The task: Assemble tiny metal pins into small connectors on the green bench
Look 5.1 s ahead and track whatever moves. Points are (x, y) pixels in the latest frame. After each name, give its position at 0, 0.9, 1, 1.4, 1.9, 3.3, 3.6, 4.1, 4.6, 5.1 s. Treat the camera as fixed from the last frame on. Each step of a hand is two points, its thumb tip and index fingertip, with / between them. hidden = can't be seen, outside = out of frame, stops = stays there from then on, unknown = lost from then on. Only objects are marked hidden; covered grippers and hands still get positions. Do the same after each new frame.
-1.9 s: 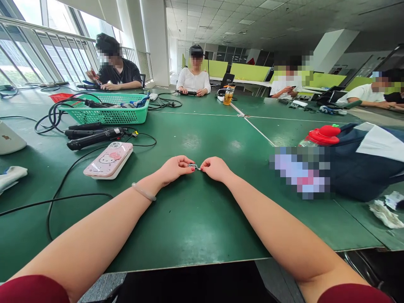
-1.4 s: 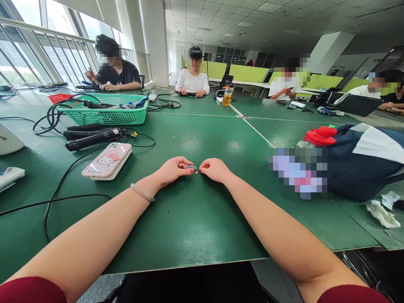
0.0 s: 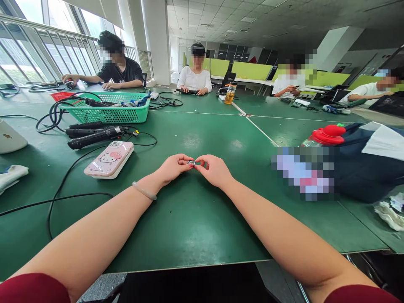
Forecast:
small blue and silver connector: (194, 163) hidden hidden hidden hidden (192, 160) (186, 160) (185, 161) (182, 158) (189, 163)
left hand: (195, 166)/(194, 162) (149, 155)/(151, 150) (148, 156)/(151, 152) (150, 155)/(152, 149) (149, 156)/(153, 155) (192, 160)/(198, 154) (185, 159)/(191, 153) (183, 161)/(190, 156) (182, 160)/(186, 154) (188, 163)/(192, 160)
right hand: (196, 166)/(196, 164) (199, 161)/(201, 161) (199, 161)/(200, 161) (200, 161)/(201, 162) (201, 162)/(201, 164) (189, 177)/(195, 169) (188, 174)/(190, 170) (190, 171)/(194, 174) (196, 173)/(197, 176) (198, 166)/(196, 168)

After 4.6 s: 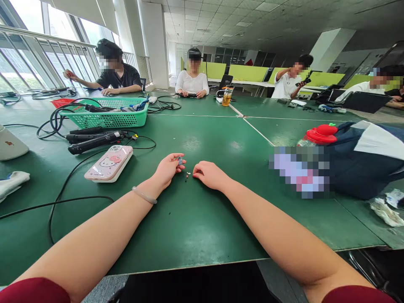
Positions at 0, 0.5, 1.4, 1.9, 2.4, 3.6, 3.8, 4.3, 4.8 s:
small blue and silver connector: (181, 161) (187, 166) (189, 163) (190, 163) (193, 166) (191, 164) stops
left hand: (180, 162)/(184, 156) (187, 165)/(191, 162) (191, 168)/(192, 160) (192, 169)/(193, 160) (193, 171)/(197, 162) (193, 166)/(195, 161) (192, 165)/(194, 160) stops
right hand: (195, 175)/(195, 177) (196, 168)/(195, 170) (198, 164)/(195, 162) (199, 161)/(198, 156) (196, 164)/(194, 158) (196, 164)/(193, 157) (194, 163)/(193, 158) (195, 164)/(193, 165) (195, 165)/(194, 166)

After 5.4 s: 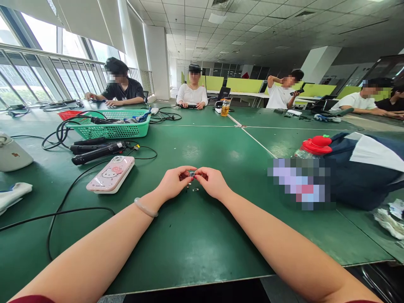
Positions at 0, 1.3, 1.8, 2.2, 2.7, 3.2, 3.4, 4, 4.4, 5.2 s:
left hand: (192, 178)/(195, 170) (189, 174)/(193, 174) (191, 173)/(193, 174) (189, 171)/(193, 173) (192, 171)/(195, 176) (192, 173)/(196, 174) (192, 172)/(195, 174) (192, 177)/(196, 173) (188, 172)/(192, 172) (186, 171)/(189, 174)
right hand: (196, 176)/(194, 177) (192, 190)/(191, 184) (192, 185)/(194, 186) (194, 182)/(194, 185) (193, 187)/(192, 186) (192, 190)/(191, 185) (188, 192)/(190, 185) (190, 187)/(190, 186) stops

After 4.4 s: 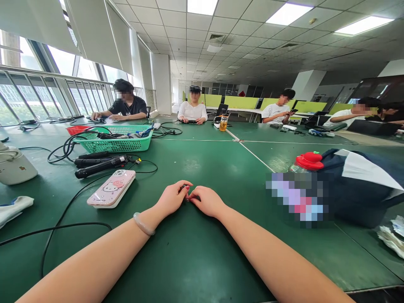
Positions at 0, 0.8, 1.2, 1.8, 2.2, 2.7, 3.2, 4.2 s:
right hand: (191, 199)/(189, 201) (190, 200)/(190, 200) (194, 198)/(192, 196) (188, 201)/(188, 202) (191, 199)/(190, 203) (197, 190)/(194, 194) (195, 191)/(192, 194) (194, 190)/(190, 191)

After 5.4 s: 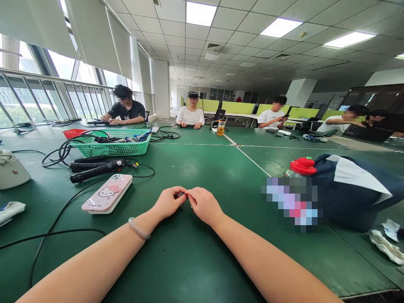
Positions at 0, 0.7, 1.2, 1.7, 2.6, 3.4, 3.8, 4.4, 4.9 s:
left hand: (186, 196)/(189, 196) (189, 195)/(190, 196) (189, 193)/(188, 197) (188, 194)/(188, 198) (189, 196)/(192, 192) (188, 197)/(190, 191) (189, 197)/(191, 192) (189, 192)/(189, 193) (187, 190)/(186, 188)
right hand: (190, 194)/(185, 193) (193, 193)/(185, 192) (193, 193)/(184, 189) (193, 193)/(186, 184) (193, 193)/(190, 193) (192, 193)/(188, 193) (192, 195)/(187, 194) (190, 195)/(184, 190) (185, 213)/(183, 204)

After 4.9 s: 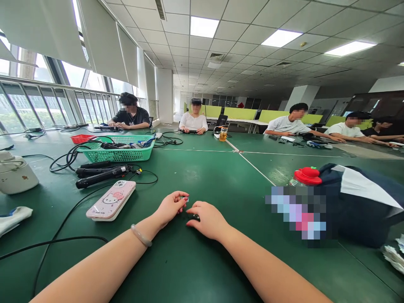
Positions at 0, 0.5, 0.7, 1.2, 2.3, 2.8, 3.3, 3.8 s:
right hand: (188, 223)/(186, 213) (183, 223)/(180, 218) (183, 221)/(180, 221) (189, 213)/(187, 217) (196, 204)/(192, 204) (194, 203)/(189, 203) stops

